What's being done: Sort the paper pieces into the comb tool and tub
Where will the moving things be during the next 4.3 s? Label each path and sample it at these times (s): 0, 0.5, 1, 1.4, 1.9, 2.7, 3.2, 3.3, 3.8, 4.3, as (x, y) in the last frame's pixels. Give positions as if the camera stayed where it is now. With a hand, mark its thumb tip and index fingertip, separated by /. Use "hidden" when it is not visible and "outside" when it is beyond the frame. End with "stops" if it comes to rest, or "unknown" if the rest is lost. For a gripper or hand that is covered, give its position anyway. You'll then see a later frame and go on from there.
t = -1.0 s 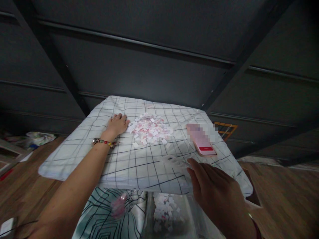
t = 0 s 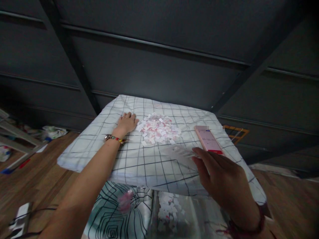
translucent white plastic comb tool: (181, 155) (192, 140) (193, 138) (195, 136) (195, 143) (192, 154) (194, 151) (194, 145) (191, 153) (192, 156)
right hand: (196, 157)/(193, 153) (205, 138)/(199, 136) (207, 135)/(202, 135) (209, 134)/(204, 134) (207, 138)/(202, 139) (206, 150)/(200, 150) (212, 149)/(206, 147) (211, 146)/(207, 145) (207, 156)/(201, 155) (206, 159)/(202, 157)

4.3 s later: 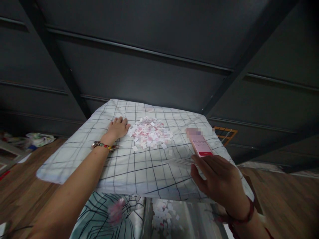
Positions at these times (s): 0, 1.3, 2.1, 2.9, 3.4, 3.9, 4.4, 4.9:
translucent white plastic comb tool: (180, 161) (151, 182) (184, 153) (183, 152) (183, 155) (180, 159) (176, 162) (179, 173)
small bunch of white paper scraps: hidden hidden (169, 152) (166, 155) (165, 159) (163, 165) (163, 169) (167, 178)
right hand: (193, 163)/(190, 161) (165, 184)/(162, 178) (199, 152)/(199, 150) (195, 148)/(194, 148) (196, 154)/(194, 153) (194, 158)/(191, 155) (189, 158)/(186, 156) (195, 168)/(189, 168)

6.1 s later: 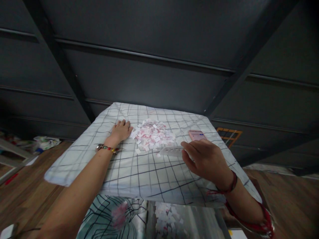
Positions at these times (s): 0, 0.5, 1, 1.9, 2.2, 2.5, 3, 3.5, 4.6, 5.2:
translucent white plastic comb tool: (173, 151) (172, 150) (173, 149) (176, 160) (174, 154) (175, 149) (169, 151) (170, 154) (165, 145) (167, 151)
small bunch of white paper scraps: (160, 155) (159, 154) (159, 154) (159, 160) (159, 160) (159, 160) (159, 160) (158, 160) stops
right hand: (183, 149)/(180, 146) (185, 148)/(182, 147) (186, 148)/(183, 146) (188, 158)/(184, 156) (187, 151)/(183, 149) (187, 147)/(185, 146) (180, 149)/(177, 146) (181, 151)/(177, 147) (175, 148)/(173, 147) (179, 151)/(176, 147)

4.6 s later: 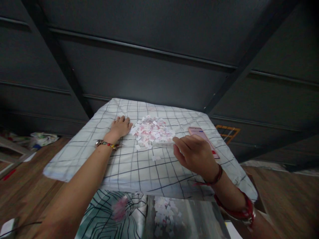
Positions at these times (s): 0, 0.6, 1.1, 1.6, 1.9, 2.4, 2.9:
translucent white plastic comb tool: (165, 141) (167, 147) (171, 146) (173, 138) (176, 139) stops
right hand: (176, 144)/(173, 143) (180, 146)/(176, 143) (185, 146)/(182, 144) (185, 135)/(182, 134) (188, 136)/(183, 136) (188, 139)/(183, 138) (186, 139)/(183, 138)

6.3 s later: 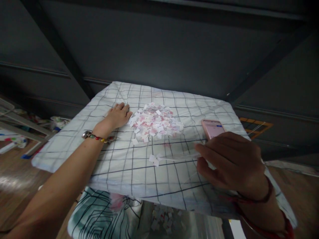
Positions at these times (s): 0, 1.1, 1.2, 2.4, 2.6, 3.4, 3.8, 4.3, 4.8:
translucent white plastic comb tool: (180, 157) (177, 155) (175, 158) (173, 176) (168, 167) (150, 170) (157, 187) (190, 229) (192, 183)
small bunch of white paper scraps: (155, 160) (153, 162) (151, 164) (141, 167) (141, 167) (135, 173) hidden hidden hidden
right hand: (199, 153)/(191, 154) (195, 152)/(186, 143) (195, 154)/(187, 145) (194, 187)/(185, 177) (186, 179)/(180, 167) (166, 171)/(155, 163) (178, 180)/(170, 180) (218, 222)/(206, 224) (219, 179)/(209, 182)

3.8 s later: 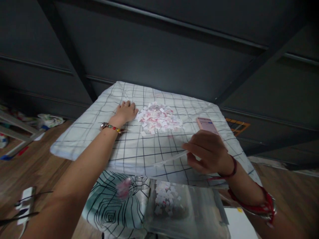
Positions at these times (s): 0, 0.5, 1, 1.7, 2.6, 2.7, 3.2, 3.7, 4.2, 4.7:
translucent white plastic comb tool: (172, 159) (197, 180) (196, 156) (193, 133) (189, 128) (186, 128) (182, 130) (179, 131) (176, 130) (175, 129)
right hand: (188, 151)/(181, 153) (215, 173)/(208, 175) (214, 151)/(208, 153) (208, 132)/(203, 128) (202, 130)/(197, 126) (199, 130)/(194, 127) (197, 131)/(191, 128) (193, 132)/(187, 129) (191, 131)/(184, 128) (190, 130)/(185, 128)

